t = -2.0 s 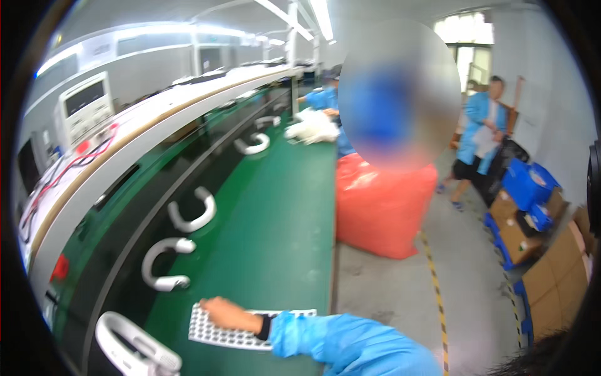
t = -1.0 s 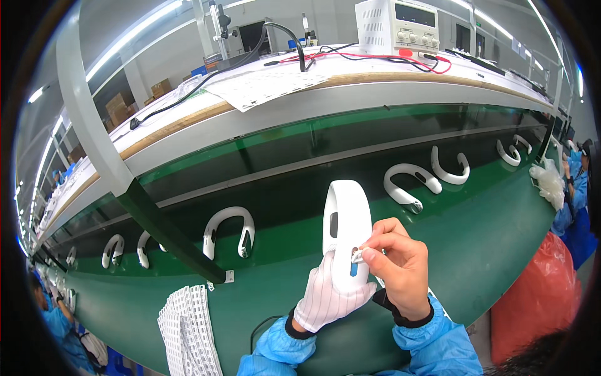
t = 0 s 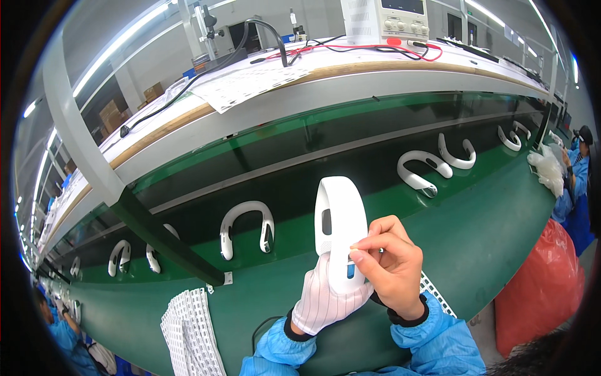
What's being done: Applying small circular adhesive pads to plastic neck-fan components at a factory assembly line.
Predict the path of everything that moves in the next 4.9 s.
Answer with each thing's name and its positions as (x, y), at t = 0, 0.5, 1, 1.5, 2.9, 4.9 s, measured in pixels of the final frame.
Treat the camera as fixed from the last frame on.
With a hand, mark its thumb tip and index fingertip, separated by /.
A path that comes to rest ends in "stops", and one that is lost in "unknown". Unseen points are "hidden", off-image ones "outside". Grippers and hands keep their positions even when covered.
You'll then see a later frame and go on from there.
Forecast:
white U-shaped neck fan: (342, 228) (341, 229) (339, 188) (445, 157) stops
white U-shaped neck fan: (247, 226) (247, 226) (247, 226) (282, 212) (296, 243) (340, 236)
left hand: (368, 276)/(360, 250) (367, 266)/(362, 247) (358, 220)/(352, 209) (293, 210)/(285, 212) (350, 278)/(347, 250) (369, 290)/(360, 262)
right hand: (353, 256)/(352, 247) (365, 237)/(381, 197) (419, 221)/(425, 199) (433, 243)/(430, 238) (409, 255)/(411, 250) (357, 267)/(360, 256)

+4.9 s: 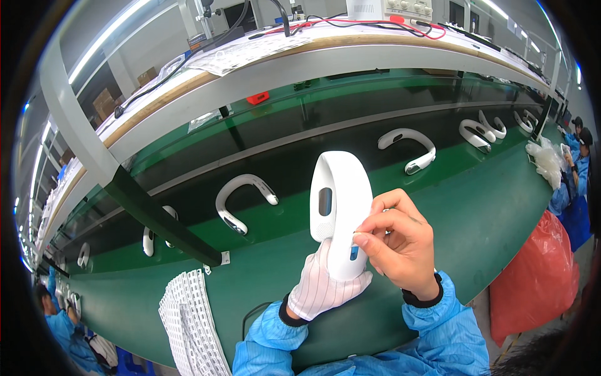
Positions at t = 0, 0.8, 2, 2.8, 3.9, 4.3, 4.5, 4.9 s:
white U-shaped neck fan: (341, 207) (347, 209) (375, 158) stops
white U-shaped neck fan: (244, 200) (244, 200) (285, 187) (307, 192) (325, 211) (326, 214) stops
left hand: (366, 266)/(357, 238) (365, 270)/(357, 241) (270, 200)/(265, 207) (336, 219)/(327, 200) (365, 256)/(357, 222) (366, 260)/(359, 228) (366, 266)/(359, 233) (363, 265)/(355, 232)
right hand: (356, 240)/(359, 229) (366, 222)/(372, 189) (394, 187)/(393, 184) (382, 231)/(387, 225) (340, 238)/(343, 230) (340, 245)/(343, 237) (340, 248)/(343, 242) (338, 249)/(341, 243)

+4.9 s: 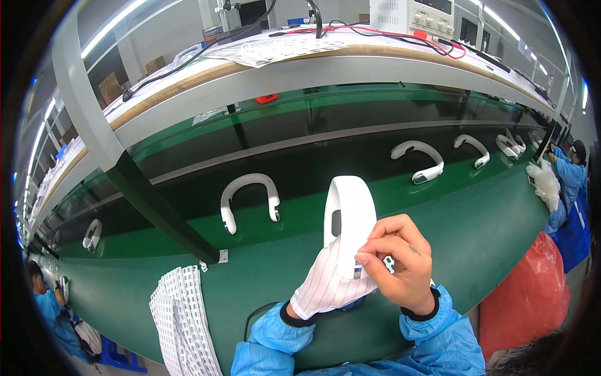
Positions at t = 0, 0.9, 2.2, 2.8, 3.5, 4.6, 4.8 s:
white U-shaped neck fan: (350, 220) (351, 216) (415, 167) stops
white U-shaped neck fan: (250, 199) (250, 199) (304, 176) (312, 209) (314, 207) (348, 227) (348, 229)
left hand: (379, 274)/(374, 239) (378, 262)/(375, 227) (323, 189)/(320, 181) (336, 258)/(332, 230) (337, 259)/(333, 230) (358, 279)/(361, 253) (358, 279)/(361, 251)
right hand: (358, 256)/(362, 249) (359, 241)/(368, 208) (382, 240)/(382, 231) (383, 237)/(386, 230) (381, 234)/(388, 233) (361, 250)/(366, 246) (360, 254)/(367, 249)

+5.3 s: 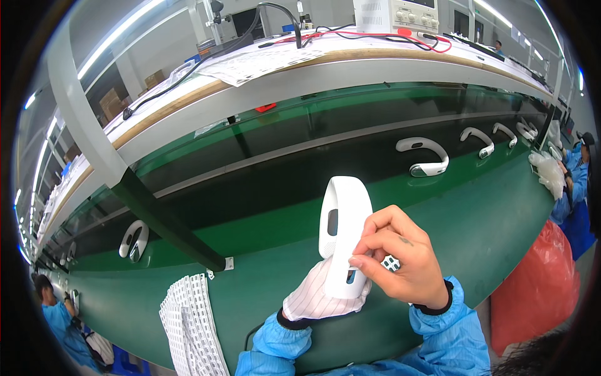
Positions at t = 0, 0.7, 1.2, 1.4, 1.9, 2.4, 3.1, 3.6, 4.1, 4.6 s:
white U-shaped neck fan: (346, 231) (346, 231) (350, 228) (338, 224) (299, 179) (322, 191) (332, 183) stops
white U-shaped neck fan: (134, 240) (134, 240) (134, 240) (134, 240) (134, 240) (134, 240) (134, 240) (134, 240) (134, 240) (192, 212)
left hand: (360, 277)/(362, 255) (361, 285)/(365, 259) (363, 286)/(366, 257) (369, 284)/(364, 254) (310, 213)/(308, 204) (310, 224)/(305, 214) (317, 260)/(314, 263) (311, 253)/(315, 255) (314, 249)/(316, 255) (223, 216)/(212, 212)
right hand: (355, 261)/(360, 253) (365, 243)/(366, 219) (364, 251)/(366, 225) (362, 248)/(370, 218) (324, 276)/(326, 263) (318, 279)/(316, 264) (392, 226)/(389, 225) (383, 240)/(388, 234) (389, 238)/(393, 232) (389, 241)/(392, 237)

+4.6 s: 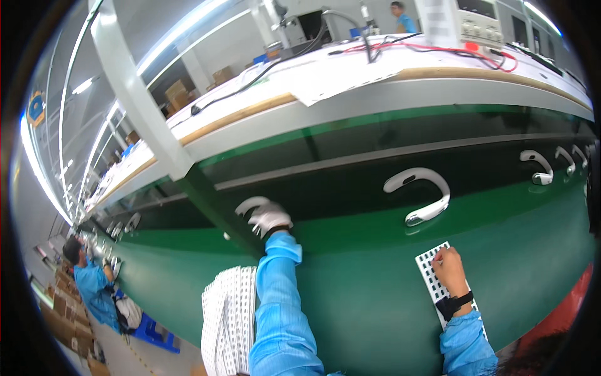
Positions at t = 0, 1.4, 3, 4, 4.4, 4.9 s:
white U-shaped neck fan: (249, 212) (371, 239) (349, 283) (361, 282) (366, 283) (353, 276)
left hand: (278, 217)/(268, 212) (343, 230)/(330, 220) (389, 265)/(380, 261) (379, 266)/(379, 267) stops
right hand: (434, 263)/(438, 260) (427, 258)/(433, 255) (371, 295)/(373, 291) (368, 297)/(369, 291) (369, 295)/(371, 288) (375, 282)/(376, 265)

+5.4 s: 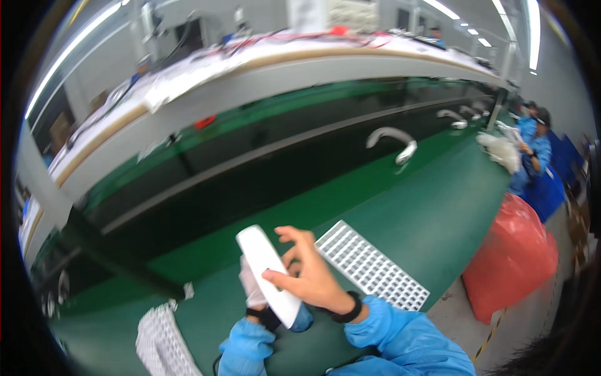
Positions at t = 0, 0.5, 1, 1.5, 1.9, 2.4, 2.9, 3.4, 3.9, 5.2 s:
white U-shaped neck fan: (270, 274) (254, 230) (250, 215) (258, 220) (239, 222) stops
left hand: (258, 253)/(266, 249) (235, 243)/(236, 245) (228, 227)/(231, 225) (280, 248)/(274, 231) (254, 274)/(267, 247) (278, 266)/(296, 254) (260, 285)/(277, 268) (284, 288)/(300, 266) (276, 300)/(290, 280) (282, 287)/(300, 271)
right hand: (269, 273)/(279, 231) (309, 221)/(299, 229) (297, 230)/(296, 240) (269, 257)/(273, 227) (248, 310)/(242, 272) (261, 306)/(259, 278) (260, 299)/(263, 273) (257, 298)/(260, 273) (262, 300)/(264, 273) (277, 301)/(272, 272)

